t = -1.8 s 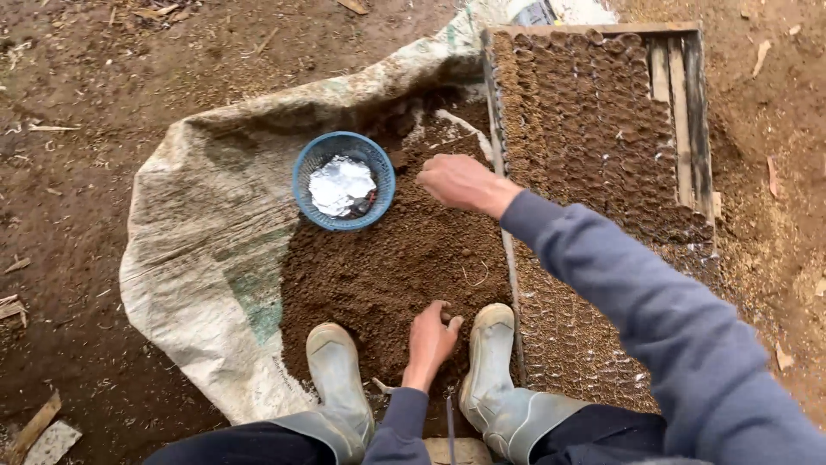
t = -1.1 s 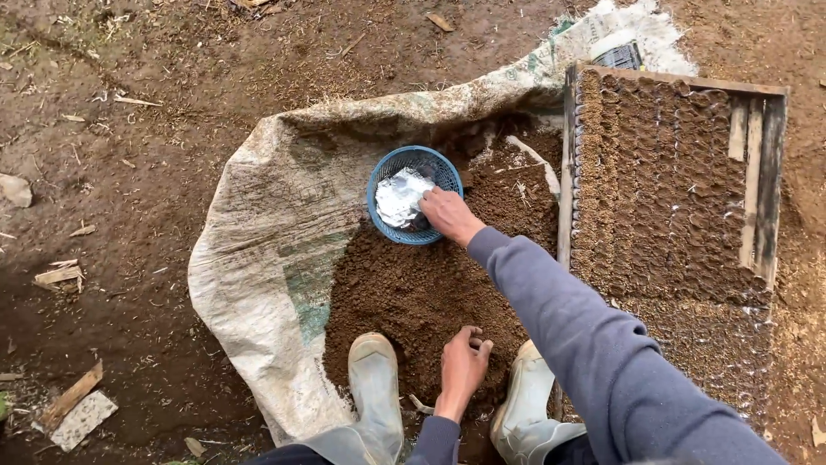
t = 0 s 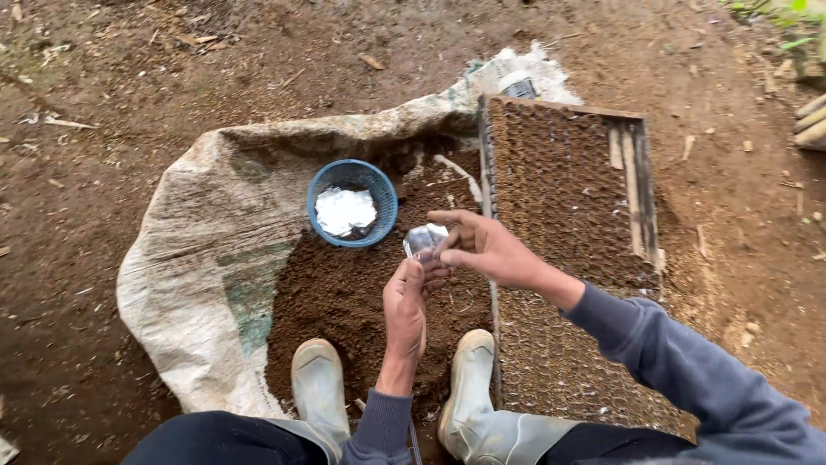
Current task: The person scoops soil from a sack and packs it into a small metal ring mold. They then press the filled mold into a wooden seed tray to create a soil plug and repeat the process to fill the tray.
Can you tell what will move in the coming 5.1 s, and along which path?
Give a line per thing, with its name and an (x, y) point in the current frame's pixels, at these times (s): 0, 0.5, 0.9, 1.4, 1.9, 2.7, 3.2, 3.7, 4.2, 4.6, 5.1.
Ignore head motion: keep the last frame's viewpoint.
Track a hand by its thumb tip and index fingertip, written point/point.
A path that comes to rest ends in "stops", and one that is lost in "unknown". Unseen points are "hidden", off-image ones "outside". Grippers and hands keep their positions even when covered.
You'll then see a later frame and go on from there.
small clear plastic seedling sleeve: (427, 244) (481, 282) (485, 296) (473, 280) (471, 290) (466, 290) (465, 297) (459, 320) (406, 279) (399, 274) (407, 277)
flat clear plastic sleeve: (422, 240) (474, 273) (467, 276) (409, 292) (406, 274) stops
left hand: (415, 259)/(435, 250) (484, 289)/(481, 288) (475, 287)/(475, 289) (409, 297)/(410, 296) (486, 306)/(471, 294) (462, 304)/(465, 300) (462, 313)/(465, 300) (463, 321)/(462, 320) (410, 287)/(399, 275) (404, 281)/(392, 271) (414, 284)/(399, 275)
right hand: (444, 258)/(429, 211) (482, 280)/(478, 278) (485, 289)/(480, 281) (487, 275)/(484, 274) (472, 291)/(471, 289) (479, 292)/(476, 292) (472, 304)/(465, 301) (466, 313)/(462, 310) (442, 312)/(426, 310) (417, 290)/(404, 277) (386, 372)/(387, 332)

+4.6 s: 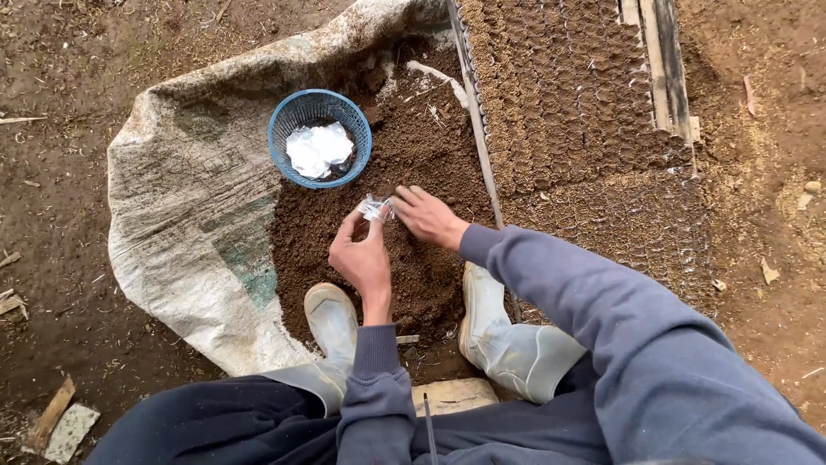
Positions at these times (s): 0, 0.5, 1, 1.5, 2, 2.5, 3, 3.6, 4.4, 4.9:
small clear plastic seedling sleeve: (374, 208) (383, 210) (408, 220) (411, 229) (430, 243) (433, 249) (440, 248) stops
left hand: (381, 214)/(366, 206) (392, 216)/(374, 209) (417, 224)/(401, 216) (412, 233)/(407, 223) (422, 234)/(426, 238) (423, 255)/(426, 244) (431, 251)/(437, 249) (428, 251)/(432, 240) stops
right hand: (411, 220)/(396, 208) (391, 305)/(387, 267) (432, 292)/(417, 265) (436, 239)/(441, 240) (443, 241)/(434, 238) (451, 251)/(440, 241) (437, 256)/(441, 254) (450, 249)/(446, 241) (443, 240)/(441, 234) (453, 243)/(437, 232)

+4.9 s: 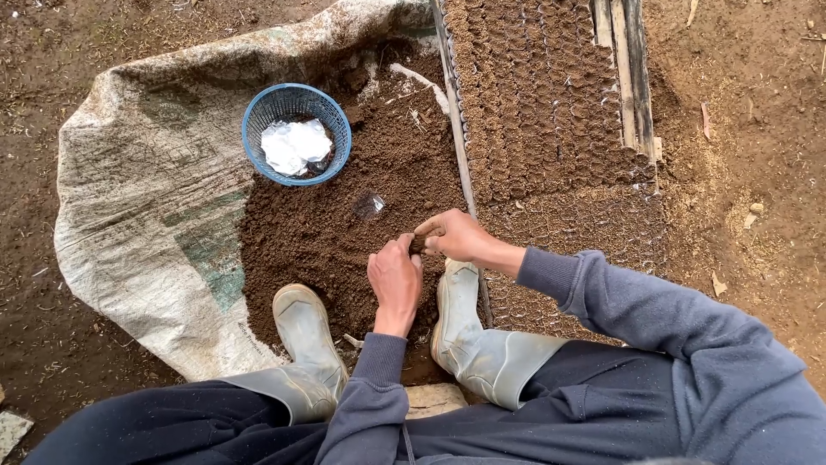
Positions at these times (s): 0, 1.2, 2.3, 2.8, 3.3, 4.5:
small clear plastic seedling sleeve: (417, 244) (403, 235) (415, 239) (367, 231) (322, 218) (395, 231)
left hand: (411, 257)/(413, 241) (377, 221)/(406, 232) (399, 225)/(414, 235) (344, 218)/(370, 222) (299, 220)/(323, 213) (376, 216)/(399, 221)
right hand: (433, 245)/(418, 233) (416, 236)/(419, 227) (428, 231)/(423, 226) (402, 232)/(401, 226) (350, 265)/(343, 255) (424, 223)/(411, 227)

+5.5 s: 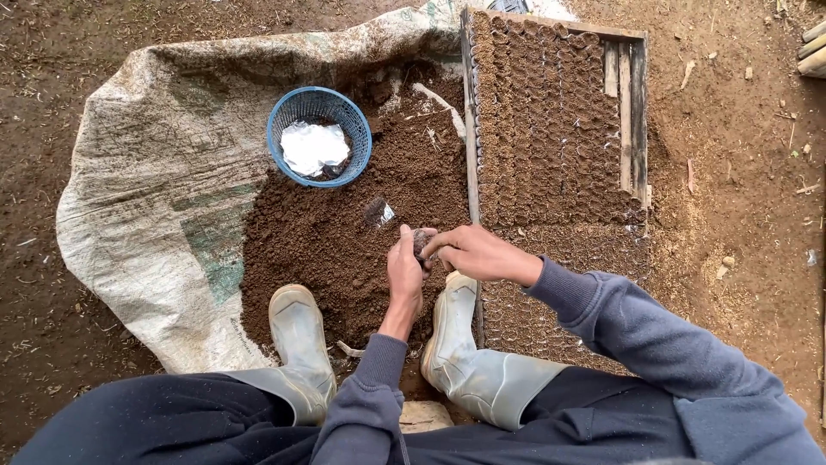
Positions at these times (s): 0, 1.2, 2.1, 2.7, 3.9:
small clear plastic seedling sleeve: (423, 244) (423, 248) (435, 242) (420, 243) (371, 229)
left hand: (401, 228)/(433, 234) (406, 230)/(429, 249) (416, 228)/(445, 238) (400, 220)/(429, 238) (348, 215)/(380, 222)
right hand: (446, 252)/(423, 263) (445, 249)/(430, 248) (453, 236)/(441, 230) (432, 245)/(431, 233) (427, 245)/(421, 238)

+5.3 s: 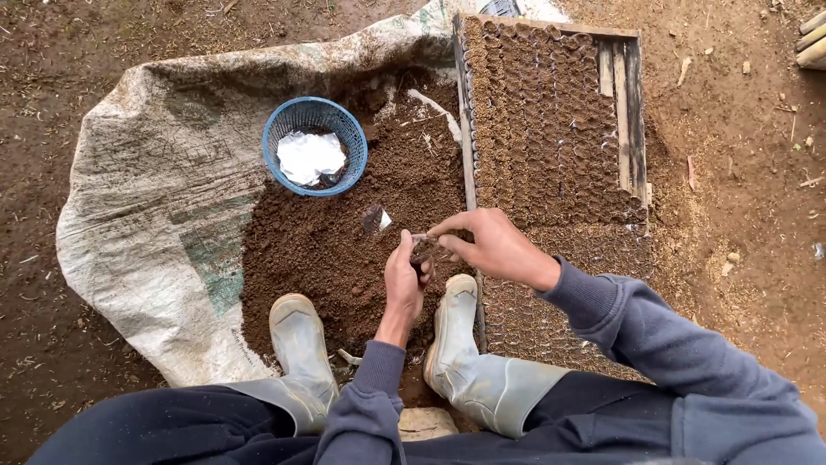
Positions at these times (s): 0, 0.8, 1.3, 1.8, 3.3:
right hand: (444, 244)/(431, 239) (436, 254)/(428, 250) (438, 254)/(428, 251) (438, 251)/(427, 250) (427, 245)/(437, 245)

